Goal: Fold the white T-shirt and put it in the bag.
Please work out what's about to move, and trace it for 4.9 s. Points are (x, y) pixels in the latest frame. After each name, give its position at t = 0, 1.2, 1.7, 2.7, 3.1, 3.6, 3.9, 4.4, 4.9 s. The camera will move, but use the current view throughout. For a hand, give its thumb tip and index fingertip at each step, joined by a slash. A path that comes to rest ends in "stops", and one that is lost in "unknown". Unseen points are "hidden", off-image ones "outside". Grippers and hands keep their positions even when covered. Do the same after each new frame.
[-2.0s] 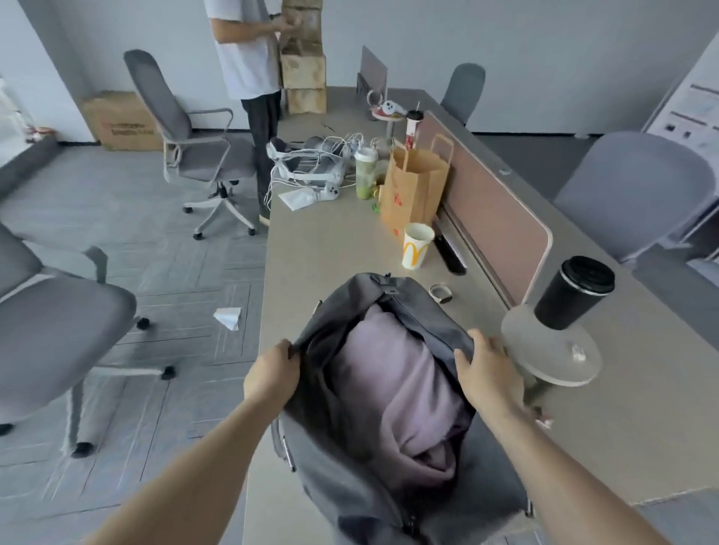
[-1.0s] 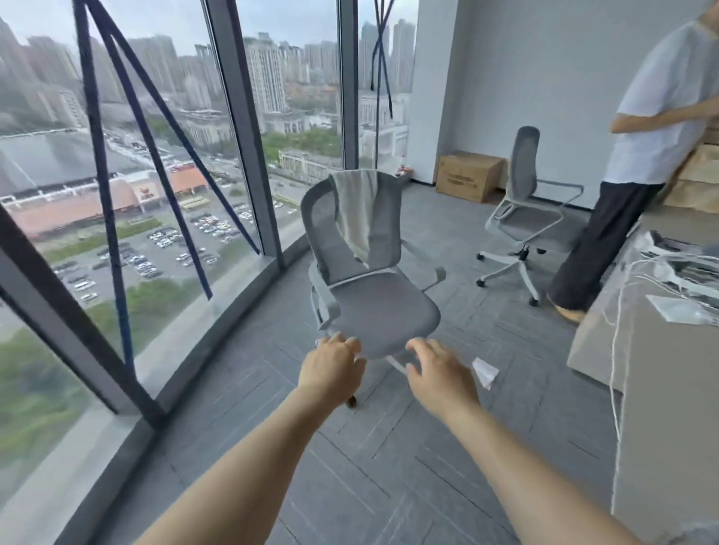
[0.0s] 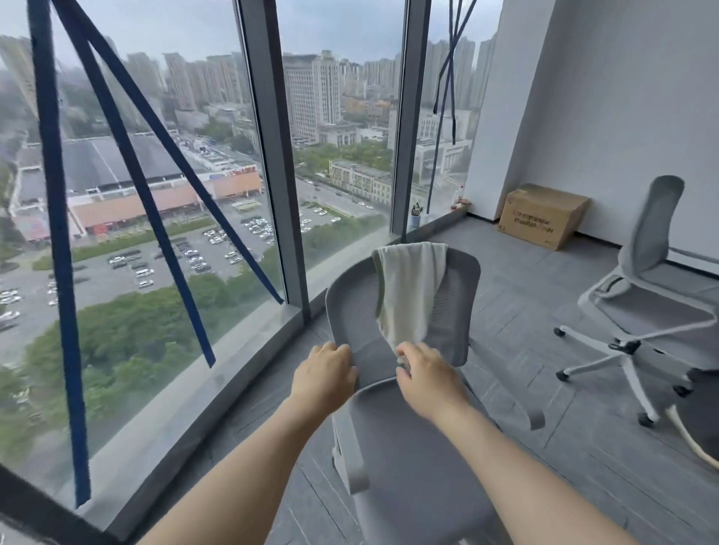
white T-shirt with green trim: (409, 290) (412, 283) (454, 238) hidden hidden outside outside outside hidden
left hand: (351, 363)/(345, 360) (403, 264)/(403, 269) (448, 197)/(447, 203) unknown
right hand: (402, 363)/(399, 352) (432, 257)/(438, 262) (495, 195)/(495, 204) unknown

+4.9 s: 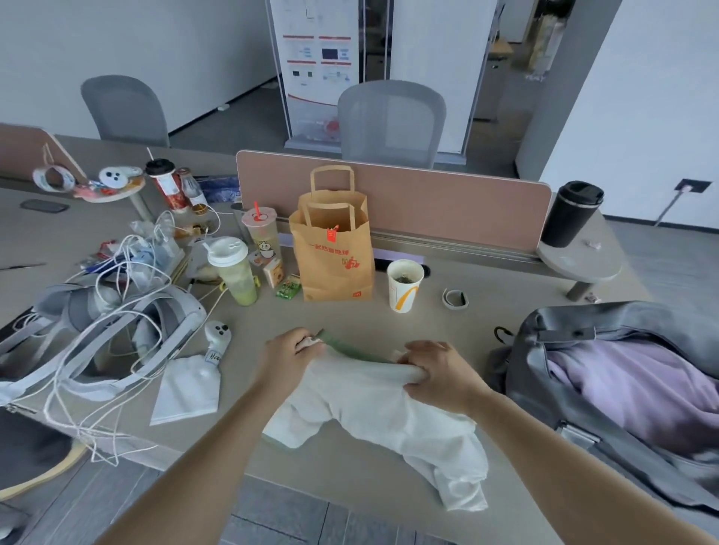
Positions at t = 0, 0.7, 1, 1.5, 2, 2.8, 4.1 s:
white T-shirt with green trim: (382, 407) (390, 385) (395, 394) (398, 377) (406, 375) (430, 356) (434, 321)
left hand: (324, 344)/(299, 354) (300, 275)/(286, 297) (310, 291)/(300, 309) (306, 284)/(297, 289) (399, 273)/(406, 272) (411, 289)/(403, 265) (372, 305)/(371, 297)
right hand: (413, 386)/(405, 374) (441, 358)/(450, 344) (464, 351)/(478, 355) (462, 304)/(470, 321) (420, 264)/(411, 283) (453, 237)/(430, 251) (448, 99)/(437, 92)

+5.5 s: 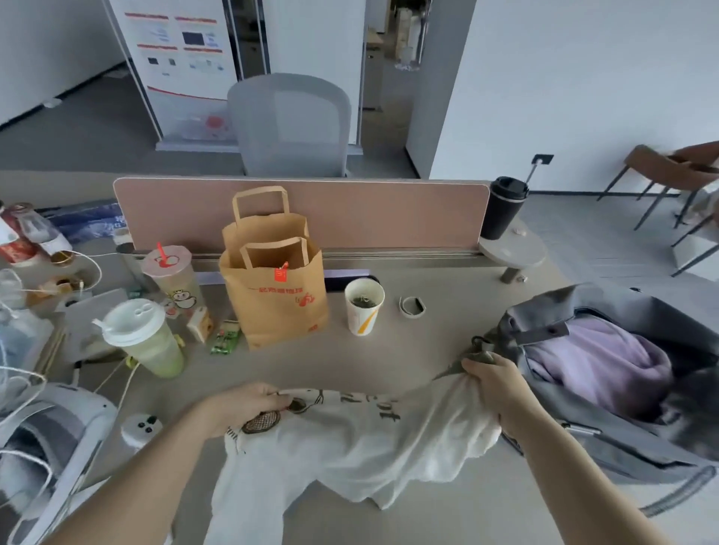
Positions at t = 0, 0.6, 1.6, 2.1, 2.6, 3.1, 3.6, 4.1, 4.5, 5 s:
white T-shirt with green trim: (343, 444) (338, 423) (300, 444) (295, 439) (293, 459) (296, 461) (289, 455) (288, 459) (285, 478) (286, 483)
left hand: (292, 403)/(292, 419) (301, 389)/(288, 398) (204, 407)/(197, 417) (200, 460)/(194, 454) (192, 491)/(195, 454) outside (206, 532)/(190, 541) (198, 533)/outside outside (191, 495)/(187, 479)
right hand: (459, 364)/(459, 370) (422, 368)/(416, 351) (367, 457)/(351, 442) (275, 486)/(275, 511) (297, 503)/(304, 536) outside outside outside outside outside

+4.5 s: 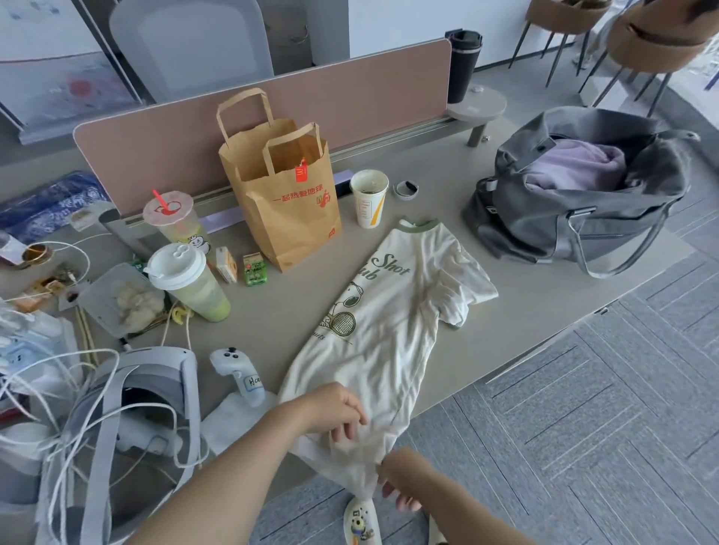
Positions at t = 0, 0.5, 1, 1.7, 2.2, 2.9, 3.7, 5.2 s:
white T-shirt with green trim: (376, 337) (375, 345) (370, 343) (366, 345) (376, 341) (416, 310) (419, 309) (386, 320)
left hand: (348, 422)/(365, 427) (302, 386)/(289, 379) (275, 394)/(286, 378) (254, 413)/(262, 415) (323, 382)/(326, 378) (409, 275)/(410, 261) (416, 247)/(405, 230) (426, 275)/(407, 277)
right hand: (386, 475)/(383, 488) (397, 403)/(406, 411) (367, 412)/(378, 416) (332, 465)/(341, 473) (460, 343)/(459, 330) (482, 259)/(492, 265) (499, 285)/(511, 290) (463, 258)/(451, 253)

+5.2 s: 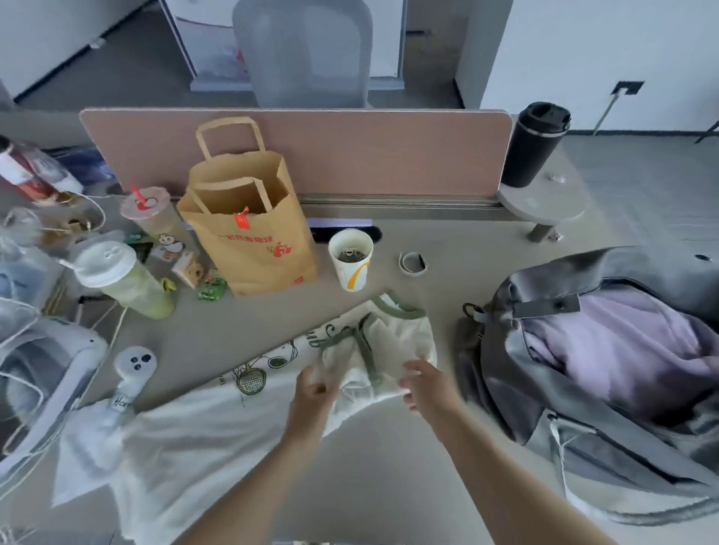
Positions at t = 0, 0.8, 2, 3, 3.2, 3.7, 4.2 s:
white T-shirt with green trim: (275, 410) (270, 408) (265, 407) (255, 427) (238, 435) (260, 429) (304, 403)
left hand: (342, 384)/(325, 374) (331, 358)/(331, 367) (209, 424)/(231, 403) (162, 438)/(165, 413) (143, 433)/(127, 429) (160, 432)/(172, 432) (230, 406)/(222, 407)
right hand: (404, 384)/(400, 368) (404, 353)/(406, 362) (307, 433)/(301, 433) (185, 540)/outside outside (247, 541)/(271, 516) (299, 483)/(295, 499)

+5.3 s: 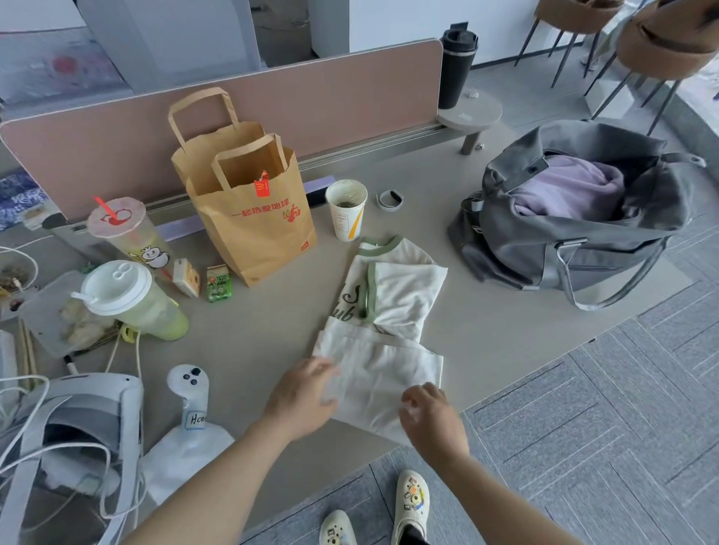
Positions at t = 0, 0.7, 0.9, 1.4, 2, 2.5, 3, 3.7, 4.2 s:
white T-shirt with green trim: (382, 337) (387, 362) (396, 350) (388, 319) (393, 301) (565, 211) (625, 149) (565, 199) (582, 193)
left hand: (331, 400)/(335, 368) (329, 417)/(314, 420) (343, 367)/(334, 374) (346, 277)/(343, 281) (373, 277)/(364, 287) (561, 188)/(534, 186) (606, 125)/(594, 139) (574, 209)/(557, 188) (577, 204)/(556, 195)
right hand: (400, 407)/(401, 399) (439, 420)/(453, 429) (442, 364)/(451, 375) (437, 272)/(450, 269) (431, 286)/(428, 284) (630, 181)/(642, 180) (679, 105)/(673, 108) (606, 195)/(575, 180) (625, 155)/(604, 161)

